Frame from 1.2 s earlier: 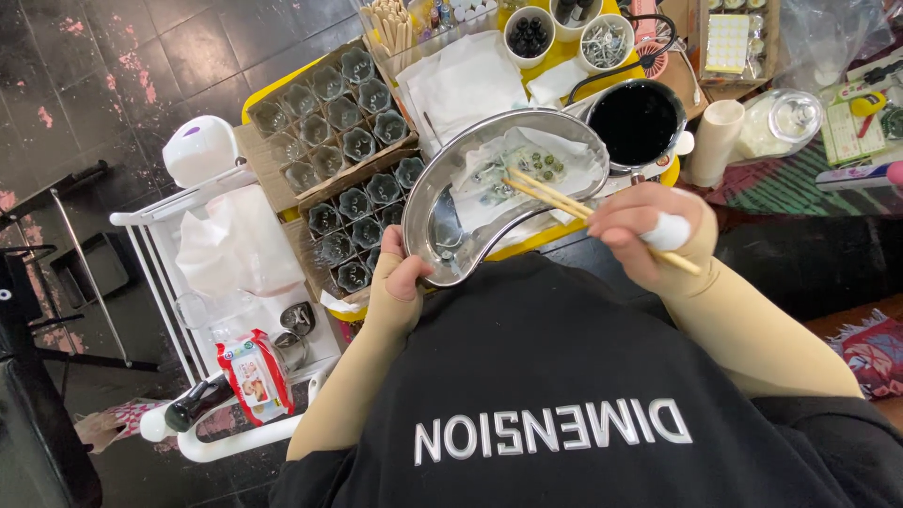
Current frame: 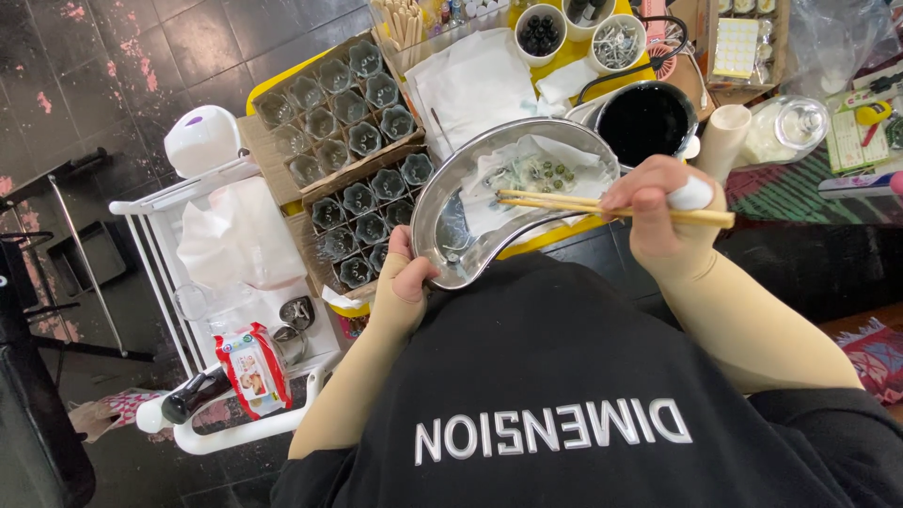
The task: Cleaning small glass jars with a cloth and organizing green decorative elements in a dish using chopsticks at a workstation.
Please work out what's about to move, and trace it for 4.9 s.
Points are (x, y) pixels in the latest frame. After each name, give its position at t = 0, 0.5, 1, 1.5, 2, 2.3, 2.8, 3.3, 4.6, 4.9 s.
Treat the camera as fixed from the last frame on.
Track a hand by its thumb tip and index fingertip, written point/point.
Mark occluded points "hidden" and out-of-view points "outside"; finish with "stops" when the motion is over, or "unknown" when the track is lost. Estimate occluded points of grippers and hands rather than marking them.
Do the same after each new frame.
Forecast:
steel kidney-shaped dish: (505, 186) (504, 184) (504, 185) (504, 182) (500, 179) (498, 179) (501, 179) (504, 179) (484, 176) (479, 166)
pair of wooden chopsticks: (615, 209) (608, 239) (635, 221) (648, 197) (654, 215) (685, 204) (659, 199) (656, 198) (759, 158) (768, 149)
left hand: (430, 266)/(430, 238) (428, 265)/(429, 239) (426, 266)/(426, 237) (426, 266)/(427, 237) (423, 264)/(423, 233) (420, 266)/(419, 235) (423, 265)/(421, 235) (423, 265)/(422, 234) (415, 262)/(412, 235) (412, 253)/(414, 226)
right hand: (630, 200)/(617, 207) (644, 255)/(629, 246) (642, 225)/(634, 229) (696, 197)/(670, 190) (694, 213)/(677, 209) (716, 198)/(698, 209) (690, 202)/(678, 189) (684, 194)/(665, 189) (858, 175)/(800, 156) (787, 123)/(773, 152)

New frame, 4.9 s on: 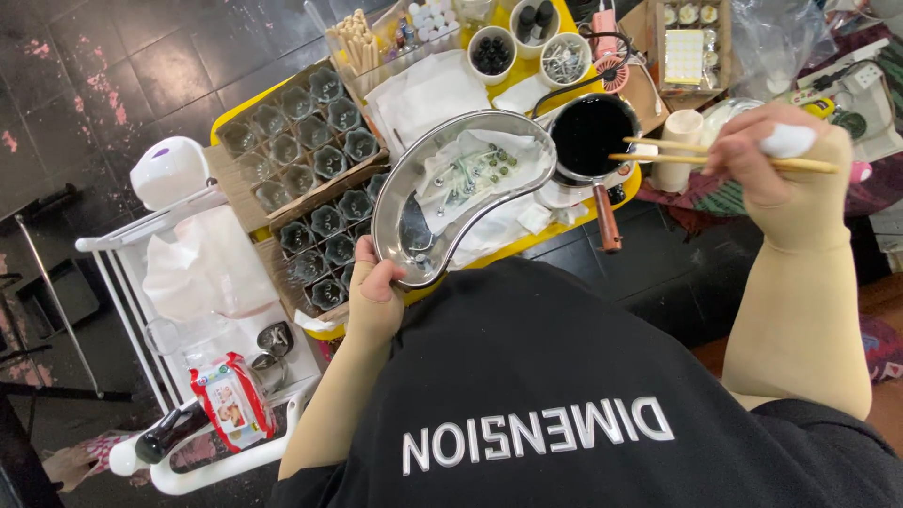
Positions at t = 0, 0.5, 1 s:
pair of wooden chopsticks: (722, 155) (663, 164) (664, 157)
right hand: (737, 131)/(728, 158) (651, 160)/(653, 171) (704, 120)/(678, 143)

